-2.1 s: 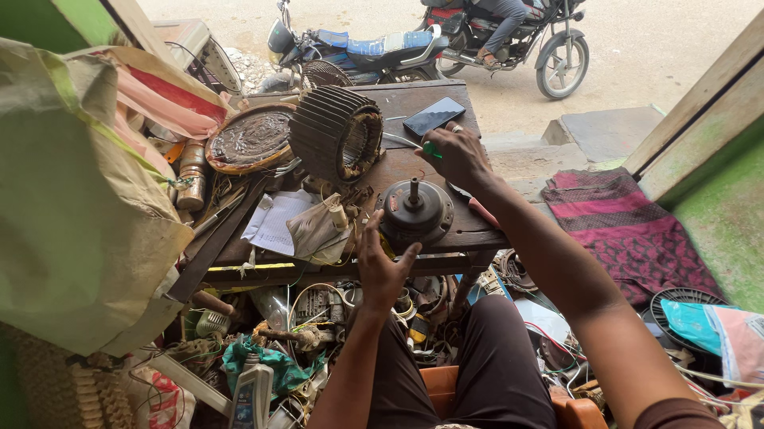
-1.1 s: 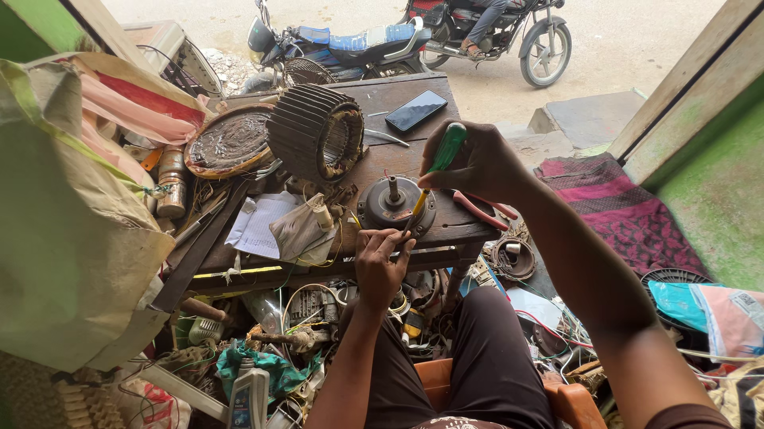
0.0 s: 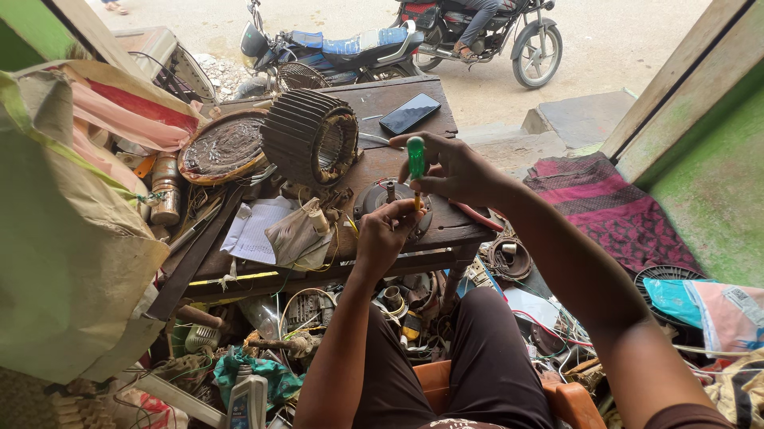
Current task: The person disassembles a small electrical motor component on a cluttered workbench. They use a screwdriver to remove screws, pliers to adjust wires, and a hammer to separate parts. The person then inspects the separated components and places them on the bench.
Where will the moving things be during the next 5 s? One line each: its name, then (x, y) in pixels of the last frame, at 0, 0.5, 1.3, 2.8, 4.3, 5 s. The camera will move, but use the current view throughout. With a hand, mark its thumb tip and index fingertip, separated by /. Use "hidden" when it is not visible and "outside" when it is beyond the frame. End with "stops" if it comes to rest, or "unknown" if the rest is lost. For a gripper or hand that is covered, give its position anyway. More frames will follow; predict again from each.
green-handled screwdriver: (417, 179) (402, 186) (437, 165) (476, 225) (494, 237) (493, 230)
grey domed motor cover: (389, 200) (389, 200) (393, 209) (401, 208) (418, 207) (401, 170)
left hand: (420, 214)/(419, 202) (426, 223)/(402, 193) (416, 232)/(411, 230) (400, 183)/(370, 175) (408, 191)/(396, 172) (375, 145)/(365, 138)
right hand: (413, 189)/(398, 149) (406, 203)/(401, 165) (430, 181)/(431, 156) (496, 235)/(475, 217) (509, 255)/(499, 236) (506, 247)/(502, 232)

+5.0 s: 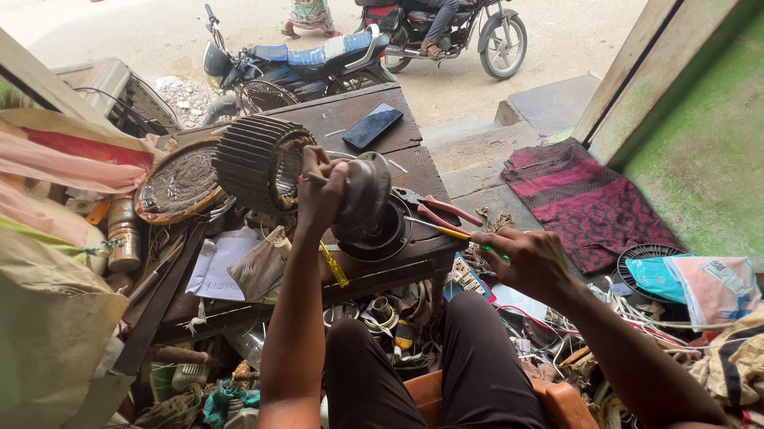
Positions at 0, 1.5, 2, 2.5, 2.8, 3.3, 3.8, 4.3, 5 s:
green-handled screwdriver: (466, 237) hidden hidden hidden hidden hidden (405, 256) stops
grey domed motor cover: (362, 191) (383, 217) (389, 208) (390, 206) (387, 206) (384, 208) (391, 208) (389, 208) (389, 203)
black motor core with shaft: (352, 205) (379, 217) (382, 205) (383, 201) (380, 201) (378, 203) (382, 202) (380, 200) (380, 194)
left hand: (337, 163)/(326, 158) (327, 187)/(366, 182) (337, 191)/(357, 179) (343, 187)/(345, 179) (341, 184)/(341, 178) (328, 177)/(330, 178) (256, 172)/(255, 175) (321, 210)/(287, 203) (360, 245)/(340, 203)
right hand: (480, 254)/(474, 238) (397, 222)/(398, 180) (400, 225)/(411, 165) (399, 221)/(411, 180) (392, 225)/(407, 183) (388, 229)/(404, 187) (395, 229)/(414, 188) (393, 223)/(414, 189) (404, 213)/(417, 180)

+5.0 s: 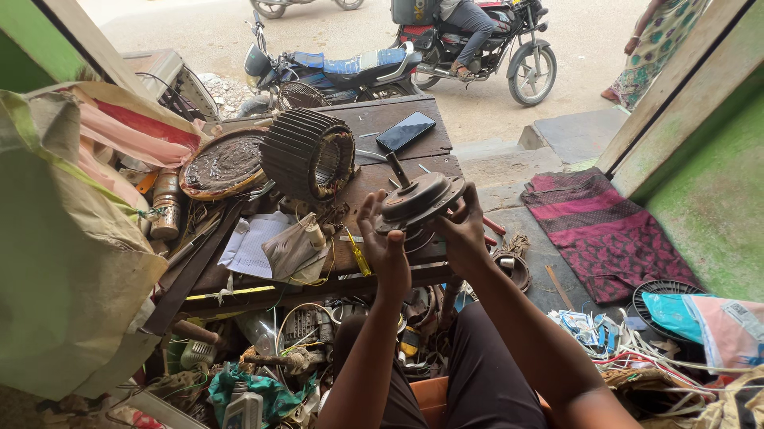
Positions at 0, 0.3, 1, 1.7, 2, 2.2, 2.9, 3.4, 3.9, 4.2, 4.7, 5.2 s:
grey domed motor cover: (418, 201) (415, 199) (358, 202) (363, 205) (368, 203) (378, 207) (416, 196) (406, 201) (423, 219) (441, 238) (569, 296) (616, 371)
black motor core with shaft: (411, 192) (408, 188) (355, 202) (361, 206) (366, 212) (377, 213) (417, 199) (404, 203) (406, 221) (441, 236) (583, 299) (637, 373)
left hand: (390, 236)/(371, 198) (381, 224)/(401, 201) (316, 228)/(339, 197) (322, 229)/(347, 202) (327, 228)/(351, 205) (349, 219)/(355, 210) (381, 204)/(387, 196) (416, 230)/(354, 209) (422, 240)/(381, 205) (416, 248)/(420, 211) (536, 279)/(565, 271) (606, 338)/(629, 348)
right hand: (431, 213)/(446, 184) (422, 209)/(441, 193) (400, 226)/(394, 212) (408, 228)/(395, 225) (411, 224)/(397, 189) (408, 222)/(395, 183) (457, 168)/(436, 172) (446, 193)/(435, 184) (427, 253)/(445, 214) (432, 291)/(474, 241) (572, 351)/(631, 322) outside

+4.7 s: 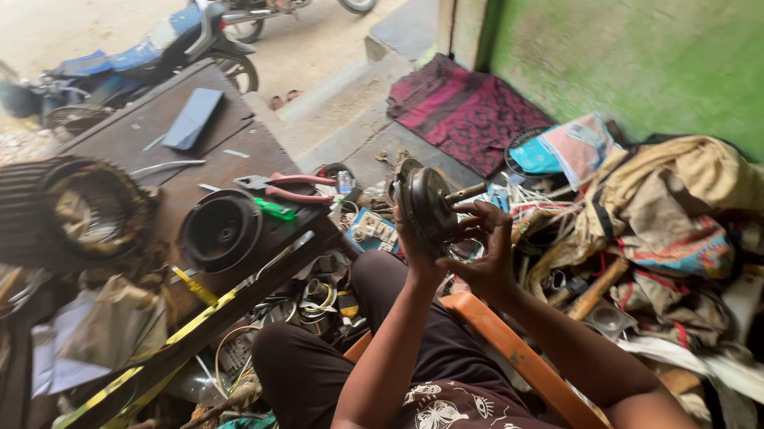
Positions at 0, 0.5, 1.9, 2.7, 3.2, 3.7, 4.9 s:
grey domed motor cover: (427, 206) (498, 242) (494, 237) (362, 209) (384, 190) (384, 183) (395, 188)
black motor core with shaft: (439, 203) (514, 235) (504, 233) (378, 203) (398, 185) (398, 180) (406, 184)
metal-handled hammer: hidden hidden (564, 256) (452, 228) (459, 203) (451, 202) (500, 194)
left hand: (393, 208)/(417, 184) (481, 219)/(501, 216) (473, 232)/(489, 223) (329, 225)/(350, 195) (350, 197)/(373, 166) (353, 186)/(378, 156) (360, 176)/(387, 150)
right hand: (439, 261)/(474, 209) (626, 245)/(632, 242) (541, 277)/(552, 270) (469, 250)/(468, 233) (471, 236)/(475, 208) (464, 230)/(467, 200) (494, 222)/(501, 199)

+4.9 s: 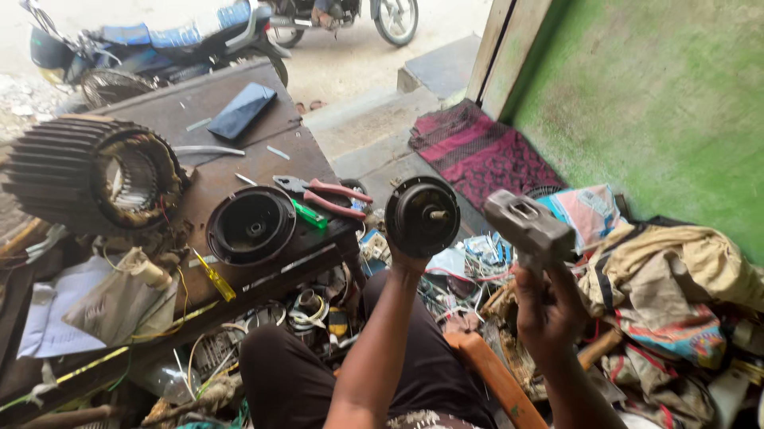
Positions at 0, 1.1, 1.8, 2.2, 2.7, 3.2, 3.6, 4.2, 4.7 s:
grey domed motor cover: (423, 217) (393, 218) (242, 235) (216, 242) (170, 264) (133, 264) (131, 218) (172, 172) (212, 222)
black motor core with shaft: (433, 216) (415, 205) (304, 201) (287, 201) (257, 211) (248, 201) (247, 210) (246, 222) (202, 237)
metal-handled hammer: (530, 244) (463, 232) (353, 211) (331, 209) (300, 215) (284, 211) (288, 176) (303, 158) (311, 200)
left hand: (391, 198)/(422, 180) (361, 203)/(383, 184) (248, 213)/(273, 191) (236, 222)/(256, 197) (213, 231)/(235, 204) (214, 236)/(225, 208) (256, 226)/(237, 203) (217, 221)/(213, 202) (166, 244)/(163, 225)
right hand: (520, 270)/(531, 249) (446, 219)/(448, 227) (351, 198)/(360, 202) (333, 190)/(336, 196) (309, 196)/(314, 198) (302, 188)/(308, 191) (303, 160)/(304, 165) (318, 145)/(320, 147) (317, 192)/(327, 189)

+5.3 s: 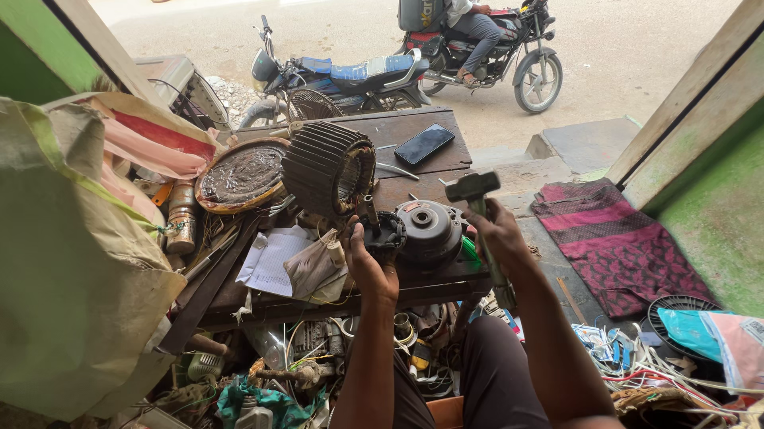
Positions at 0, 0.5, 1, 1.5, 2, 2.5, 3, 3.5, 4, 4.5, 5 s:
black motor core with shaft: (382, 232) (391, 230) (401, 233) (429, 216) (460, 191) (472, 177) (465, 173) (475, 166) (312, 160) (236, 174) (240, 178)
metal-handled hammer: (483, 220) (463, 205) (452, 200) (457, 205) stops
left hand: (356, 229)/(355, 216) (360, 223)/(373, 213) (370, 224)/(380, 210) (383, 220)/(391, 206) (383, 239)/(384, 241) (425, 244)/(393, 217) (452, 278)/(409, 216) (449, 272)/(409, 217) (414, 232)/(394, 215) (437, 242)/(407, 208) (440, 254)/(409, 209)
right hand: (468, 213)/(470, 212) (464, 205)/(448, 190) (445, 218)/(437, 198) (437, 242)/(440, 198) (462, 213)/(475, 166) (462, 198)/(486, 162) (452, 195)/(475, 151) (455, 185)/(485, 152) (308, 191)/(317, 143) (227, 200)/(237, 156) (243, 236)/(232, 191)

